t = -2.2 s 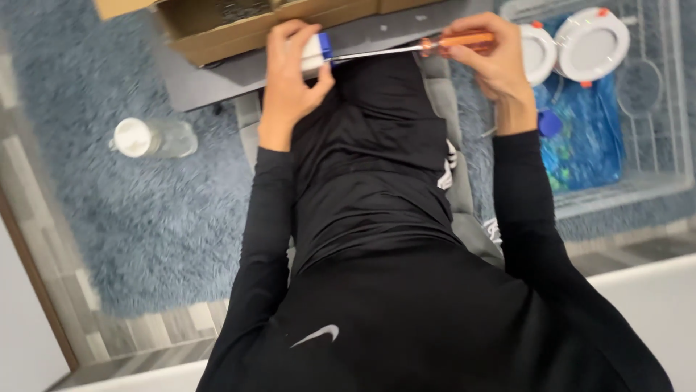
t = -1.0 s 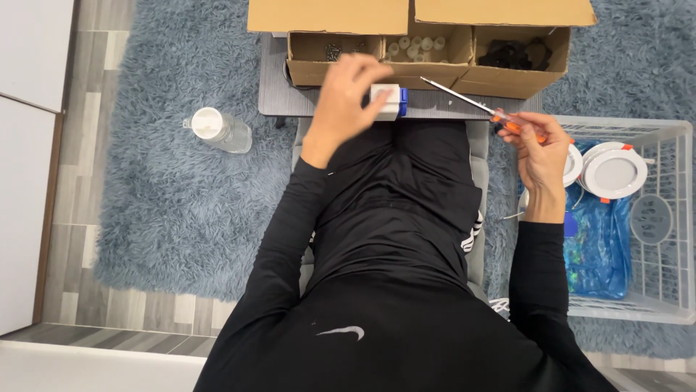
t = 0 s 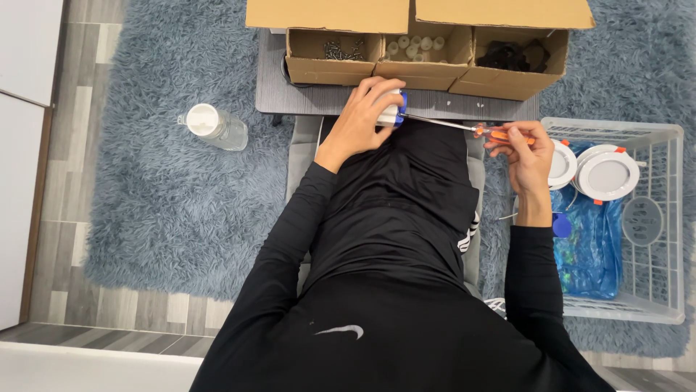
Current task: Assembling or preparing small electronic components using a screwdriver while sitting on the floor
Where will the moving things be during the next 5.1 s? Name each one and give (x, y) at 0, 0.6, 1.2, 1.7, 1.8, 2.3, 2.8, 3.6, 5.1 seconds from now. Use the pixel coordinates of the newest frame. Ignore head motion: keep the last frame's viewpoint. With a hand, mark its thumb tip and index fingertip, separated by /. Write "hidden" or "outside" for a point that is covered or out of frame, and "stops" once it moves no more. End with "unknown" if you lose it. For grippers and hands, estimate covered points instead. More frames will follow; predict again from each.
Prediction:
left hand: (393, 126)/(406, 102) (403, 113)/(401, 107) (400, 111)/(406, 103) (403, 107)/(403, 104) (402, 107)/(402, 104) (402, 106)/(403, 103) (403, 105)/(403, 103) (402, 105)/(403, 103) (401, 118)/(403, 104)
right hand: (517, 127)/(510, 124) (517, 129)/(510, 123) (497, 138)/(498, 127) (501, 133)/(495, 126) (497, 138)/(497, 126) (500, 133)/(501, 126) (506, 127)/(501, 124) (497, 139)/(502, 125) (499, 138)/(504, 124)

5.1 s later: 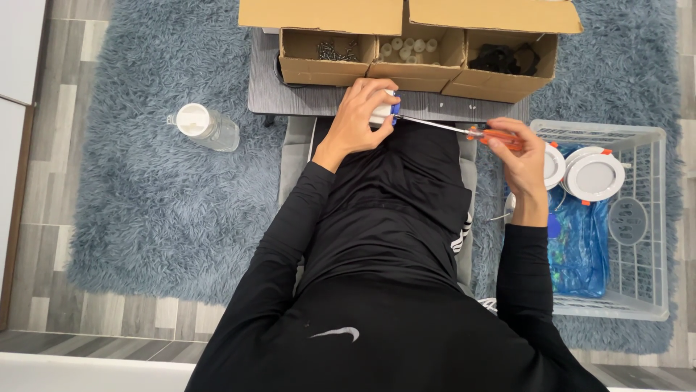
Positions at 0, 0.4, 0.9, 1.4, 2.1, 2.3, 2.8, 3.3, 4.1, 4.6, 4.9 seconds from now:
orange-handled screwdriver: (465, 132) (468, 130) (471, 133) (478, 127) (475, 126) (475, 126) (470, 131) (468, 132) (462, 136) (462, 136) (465, 130)
left hand: (395, 118)/(397, 103) (394, 119)/(398, 103) (399, 116)/(397, 103) (382, 80)/(379, 80) (393, 118)/(395, 83) (391, 122)/(396, 92) (398, 118)/(395, 110) (396, 117)/(397, 111) (393, 118)/(397, 113) stops
right hand: (490, 139)/(496, 124) (495, 138)/(503, 122) (502, 138)/(503, 131) (514, 137)/(515, 128) (513, 133)/(511, 122) (521, 129)/(515, 122) (514, 131)/(508, 125) (513, 130)/(500, 126) (498, 133)/(493, 129) (500, 131)/(491, 131) (492, 137)/(495, 128)

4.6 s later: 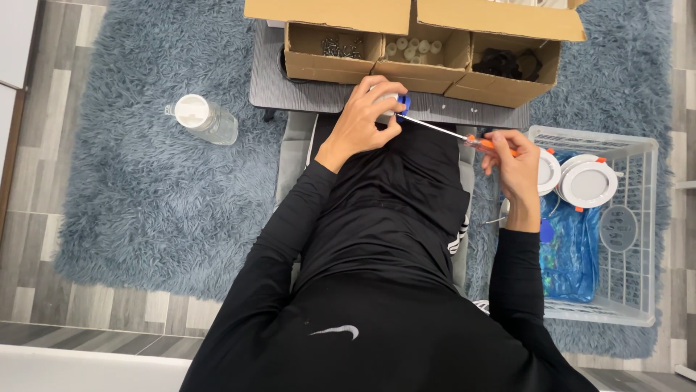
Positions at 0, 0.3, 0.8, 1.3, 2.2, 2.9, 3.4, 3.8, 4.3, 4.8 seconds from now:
orange-handled screwdriver: (462, 137) (466, 131) (467, 133) (475, 134) (479, 128) (477, 133) (470, 131) (466, 132) (461, 135) (471, 122)
white socket housing: (386, 106) (386, 106) (386, 108) (385, 109) (382, 100) (387, 107) (388, 101) (388, 99) (388, 99) (402, 80)
blue socket cap with black terminal: (403, 105) (403, 104) (403, 105) (402, 104) (402, 103) (401, 107) (402, 102) (402, 101) (404, 99) (419, 79)
left hand: (395, 117)/(399, 113) (395, 117)/(398, 113) (396, 117)/(399, 111) (398, 114)/(398, 109) (379, 95)/(381, 74) (390, 122)/(401, 104) (400, 115)/(400, 106) (399, 113)/(400, 104) (401, 109)/(407, 102) (414, 93)/(423, 82)
right hand: (500, 134)/(491, 133) (492, 139)/(495, 130) (492, 140)/(494, 130) (504, 144)/(504, 136) (512, 145)/(515, 131) (515, 137)/(512, 132) (506, 134)/(504, 130) (504, 131)/(493, 134) (504, 129)/(487, 127) (512, 117)/(498, 117)

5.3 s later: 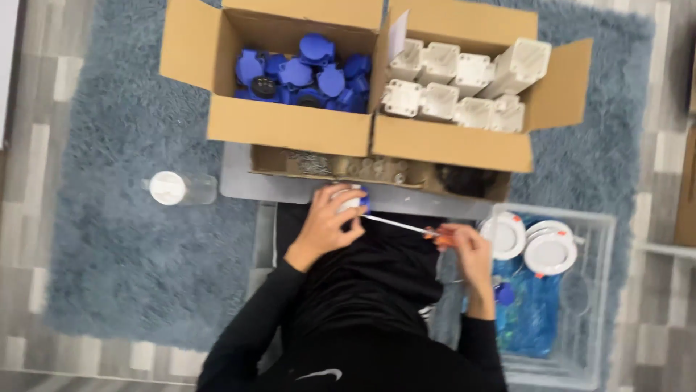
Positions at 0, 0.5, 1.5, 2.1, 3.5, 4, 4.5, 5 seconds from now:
orange-handled screwdriver: (422, 231) (424, 237) (388, 269) (362, 277) (354, 283) (353, 282) (354, 277) (348, 302)
white socket housing: (348, 203) (308, 219) (340, 267) (335, 287) (347, 246) (327, 272) (318, 271) (298, 339)
blue socket cap with black terminal: (364, 203) (354, 207) (364, 209) (365, 218) (369, 195) (354, 206) (347, 210) (355, 254)
left hand: (357, 218)/(367, 211) (352, 220)/(354, 215) (360, 219)/(361, 219) (364, 222)/(360, 223) (351, 213)/(371, 203) (351, 222)/(364, 206) (350, 224)/(356, 212) (369, 269)/(360, 252)
right hand: (459, 230)/(446, 227) (454, 244)/(456, 237) (417, 258)/(413, 252) (383, 277)/(383, 266) (373, 282)/(370, 271) (371, 280)/(368, 270) (365, 278)/(366, 267) (375, 251)/(371, 239)

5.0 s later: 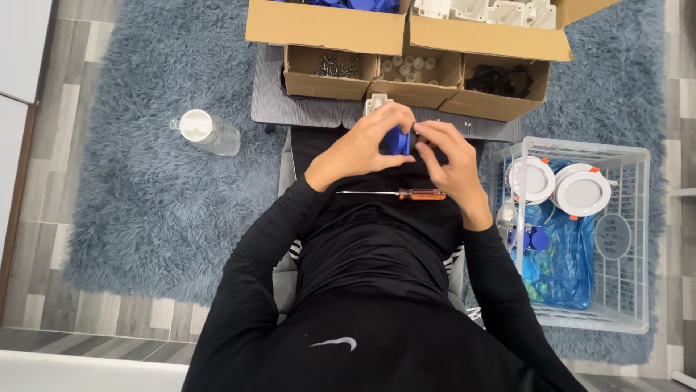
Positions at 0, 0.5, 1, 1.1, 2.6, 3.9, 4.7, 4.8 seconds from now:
orange-handled screwdriver: (394, 194) (394, 194) (394, 194) (394, 194) (433, 156) (430, 159) stops
blue socket cap with black terminal: (398, 140) (395, 137) (359, 100) (355, 94) (348, 116) (353, 107) stops
left hand: (412, 160)/(405, 133) (410, 156)/(400, 128) (368, 108)/(353, 84) (355, 97)/(350, 77) (370, 110)/(368, 108) (376, 95)/(371, 102) (380, 106)/(371, 105) (379, 105)/(369, 105)
right hand: (416, 144)/(413, 126) (445, 122)/(441, 122) (510, 95)/(518, 79) (433, 169)/(435, 157) (448, 173)/(455, 154) (441, 173)/(447, 156) (439, 183)/(440, 163) (438, 176)/(444, 159)

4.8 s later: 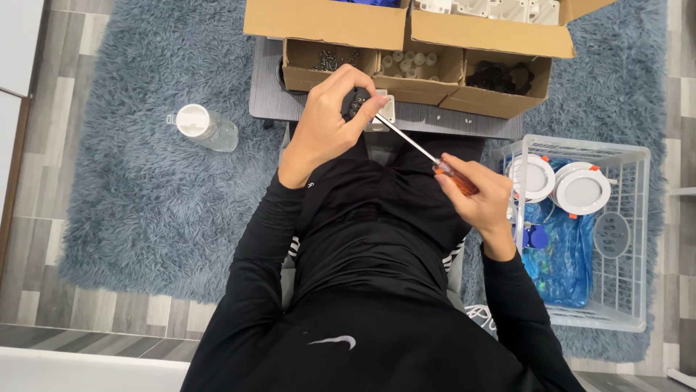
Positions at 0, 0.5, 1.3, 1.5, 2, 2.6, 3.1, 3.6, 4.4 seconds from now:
orange-handled screwdriver: (430, 157) (430, 164) (434, 162) (439, 156) (434, 152) (430, 152) (418, 158) (418, 160) (406, 171)
left hand: (382, 101)/(373, 101) (391, 106)/(378, 104) (398, 111)/(383, 104) (395, 105)/(382, 100) (399, 88)/(387, 91) (390, 82)/(375, 90) (383, 82)/(374, 92) (376, 83)/(369, 91) (381, 91)/(373, 96)
right hand: (441, 174)/(447, 156) (445, 179)/(437, 171) (446, 182)/(443, 166) (448, 180)/(450, 159) (442, 176)/(443, 159) (440, 174)/(445, 154) (427, 184)/(420, 170) (427, 180)/(429, 161) (421, 187)/(404, 188)

